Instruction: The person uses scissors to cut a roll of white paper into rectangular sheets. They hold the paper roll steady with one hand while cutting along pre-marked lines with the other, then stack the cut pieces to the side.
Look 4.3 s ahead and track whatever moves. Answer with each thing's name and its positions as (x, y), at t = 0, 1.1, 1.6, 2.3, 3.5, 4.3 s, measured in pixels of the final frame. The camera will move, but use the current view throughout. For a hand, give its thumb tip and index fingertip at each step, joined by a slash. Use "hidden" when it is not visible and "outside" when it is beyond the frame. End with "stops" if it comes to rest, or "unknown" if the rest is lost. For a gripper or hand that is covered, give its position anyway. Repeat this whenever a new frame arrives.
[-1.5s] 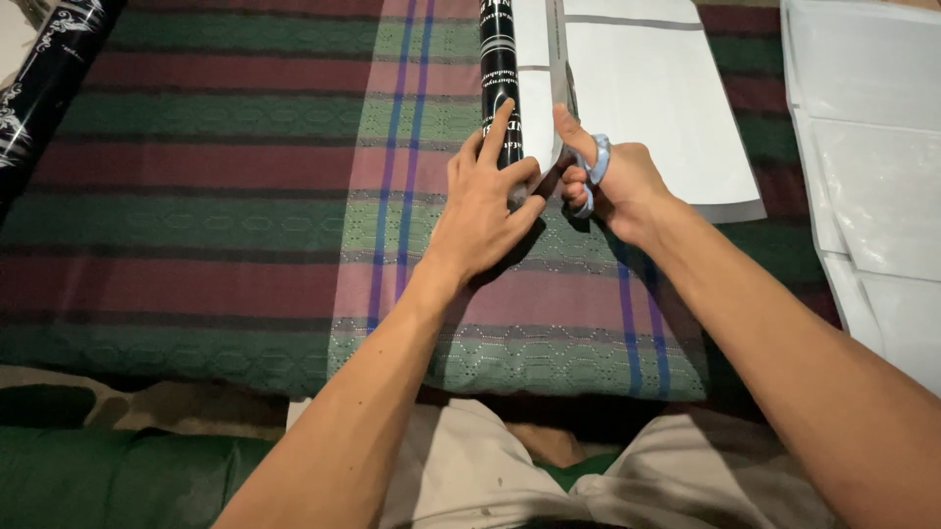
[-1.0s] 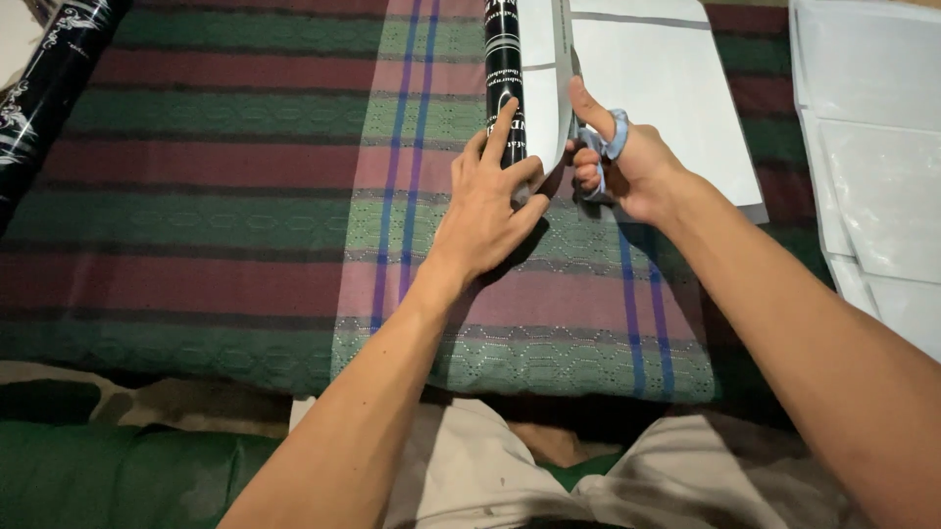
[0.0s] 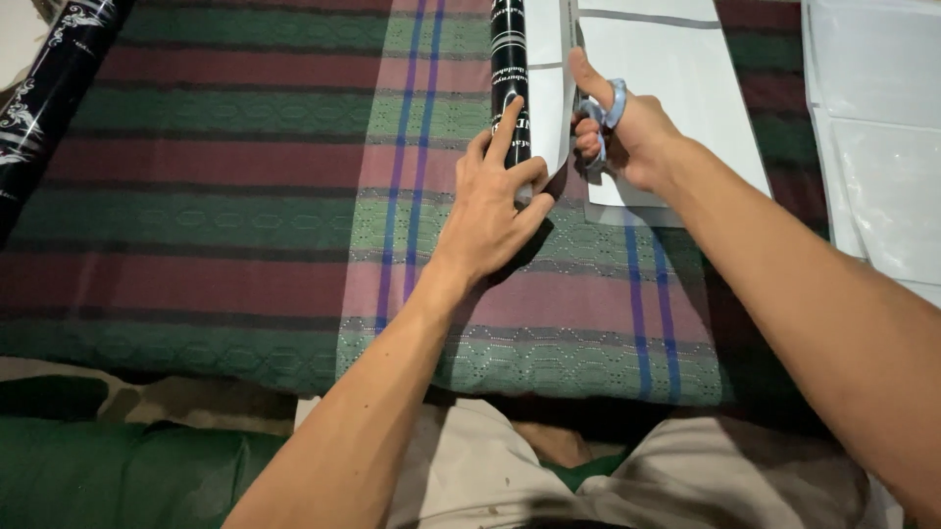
blue-handled scissors: (588, 81) (599, 163) (600, 158) (597, 142) (592, 102) (595, 91)
black printed paper roll with white backing: (509, 32) (519, 68) (505, 75) (494, 69) (494, 73) (492, 82)
white paper sheet with clear border: (669, 71) (669, 71) (669, 71) (704, 73) (680, 97) (683, 108)
left hand: (546, 196)/(534, 202) (543, 306)/(517, 298) (533, 136)/(536, 124) (508, 140)/(518, 114) (508, 145)/(518, 120) (505, 157)/(513, 126)
right hand: (566, 51)/(578, 110) (566, 137)/(575, 198) (562, 139)/(577, 200) (559, 131)/(576, 194) (555, 81)/(572, 142) (564, 67)/(576, 133)

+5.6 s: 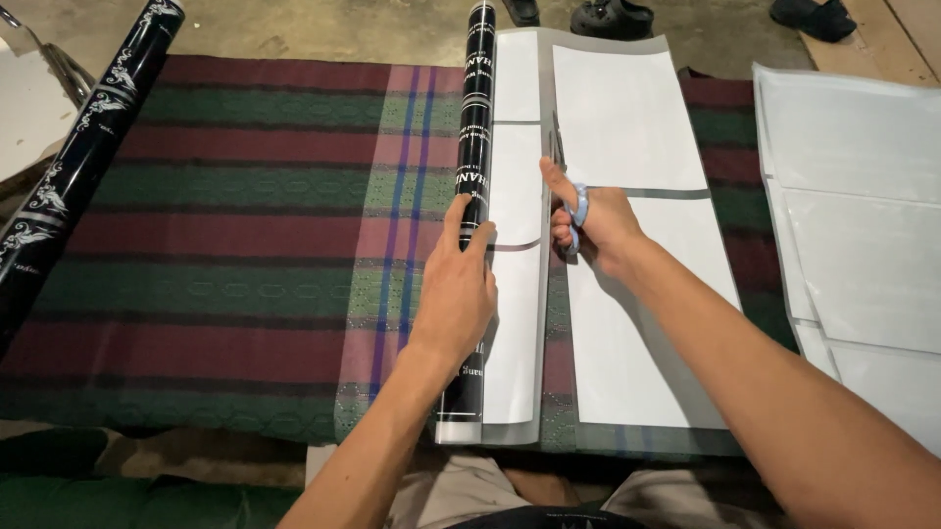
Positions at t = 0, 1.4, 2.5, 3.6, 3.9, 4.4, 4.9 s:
blue-handled scissors: (566, 179) (565, 209) (565, 197) (563, 165) (562, 161) (560, 148) (557, 126)
black printed paper roll with white backing: (472, 194) (467, 237) stops
white paper sheet with clear border: (641, 220) (646, 260) stops
left hand: (480, 266)/(489, 231) (486, 259)/(485, 225) (529, 208)/(519, 177) (527, 209)/(517, 178) (528, 210)/(512, 178) (525, 210)/(519, 184) (524, 210)/(518, 184)
right hand: (538, 159)/(553, 209) (537, 196)/(553, 244) (534, 179)/(546, 227) (537, 152)/(549, 195) (532, 146)/(544, 193) (534, 131)/(546, 179) (531, 105)/(544, 158)

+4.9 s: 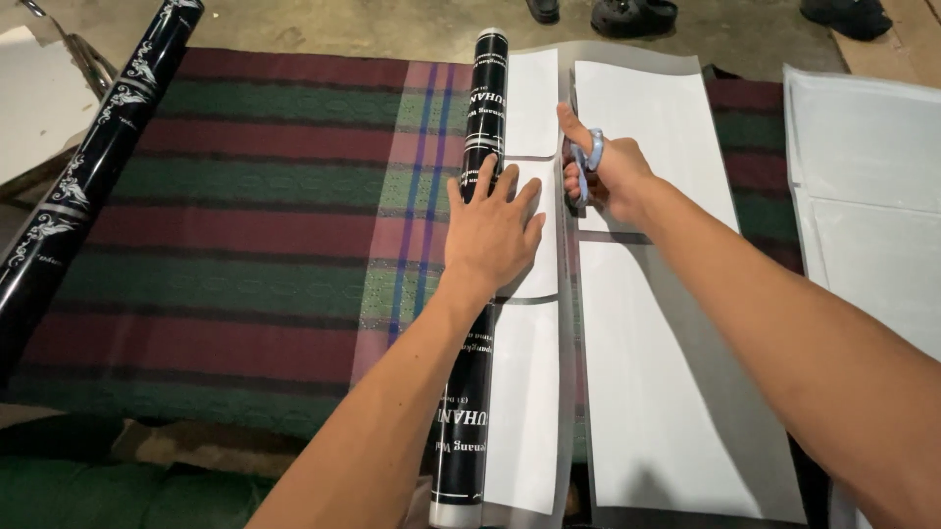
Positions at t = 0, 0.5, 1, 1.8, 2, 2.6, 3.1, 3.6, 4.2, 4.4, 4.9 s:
blue-handled scissors: (579, 129) (580, 116) (580, 109) (581, 90) (580, 88) (587, 85) (752, 166) (761, 181) outside outside outside
black printed paper roll with white backing: (476, 238) (477, 233) (481, 223) (490, 194) (491, 189) (485, 198) (508, 220) (517, 218) stops
white paper sheet with clear border: (666, 264) (666, 264) (666, 264) (666, 264) (666, 264) (666, 264) (651, 268) (665, 273) (865, 319) (937, 342) outside
left hand: (542, 214)/(537, 187) (541, 214)/(536, 182) (540, 213)/(536, 182) (543, 208)/(539, 181) (543, 209)/(541, 181) (541, 210)/(539, 182) (543, 214)/(537, 198) (622, 242)/(593, 231) (850, 314)/(831, 281) (909, 351)/(884, 323) (937, 369)/(908, 295)
right hand: (553, 107)/(564, 161) (552, 91)/(571, 140) (555, 85)/(572, 130) (552, 70)/(566, 124) (552, 69)/(566, 121) (554, 66)/(569, 116) (711, 217)/(770, 205) (734, 243)/(768, 219) outside outside outside

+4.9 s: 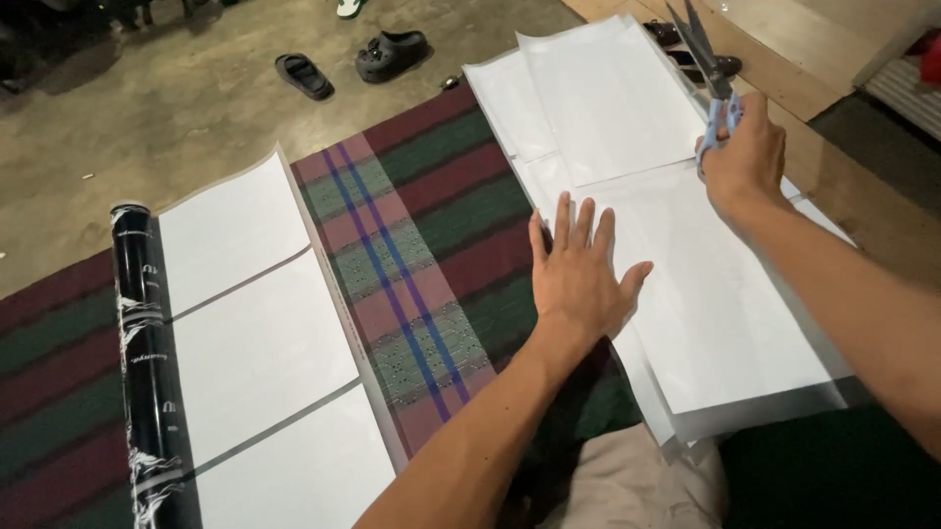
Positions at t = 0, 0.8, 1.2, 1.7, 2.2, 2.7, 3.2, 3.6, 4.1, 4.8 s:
blue-handled scissors: (718, 82) (731, 68) (424, 195) (327, 260) (404, 183) (393, 238) (424, 257) (395, 217) (397, 223) (385, 229)
black printed paper roll with white backing: (150, 389) (150, 389) (150, 389) (53, 454) (135, 377) (108, 378) (133, 368) (142, 315) (115, 324) (122, 294)
white paper sheet with clear border: (669, 223) (660, 214) (634, 206) stops
left hand: (647, 261)/(607, 211) (642, 258)/(601, 211) (290, 323)/(259, 295) (169, 428)/(134, 385) (223, 351)/(201, 313) (235, 307)/(218, 280) (332, 390)/(289, 330) (303, 340)/(269, 287) (305, 363)/(281, 321) (308, 340)/(289, 317)
right hand: (714, 147)/(726, 129) (710, 134)/(747, 101) (404, 254)/(451, 213) (332, 323)/(356, 287) (385, 238)/(423, 209) (394, 299)/(418, 264) (423, 324)/(450, 293) (389, 282)/(417, 252) (396, 288)/(417, 262) (387, 290)/(410, 262)

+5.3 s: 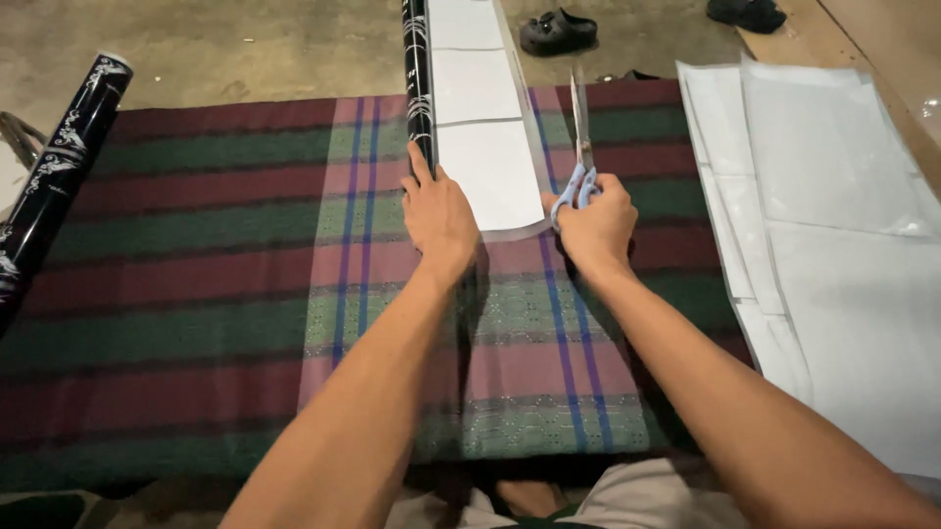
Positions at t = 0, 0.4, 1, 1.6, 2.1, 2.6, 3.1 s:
blue-handled scissors: (584, 148) (569, 245) (554, 262) (552, 254) (553, 258) (554, 262) (559, 265)
left hand: (444, 193)/(434, 173) (509, 195)/(442, 169) (512, 202)/(443, 172) (501, 201)/(442, 172) stops
right hand: (546, 200)/(577, 189) (528, 258)/(548, 279) (520, 272)/(538, 301) (520, 270)/(535, 304) (517, 272)/(543, 307) (518, 276)/(554, 311) (525, 279)/(529, 298)

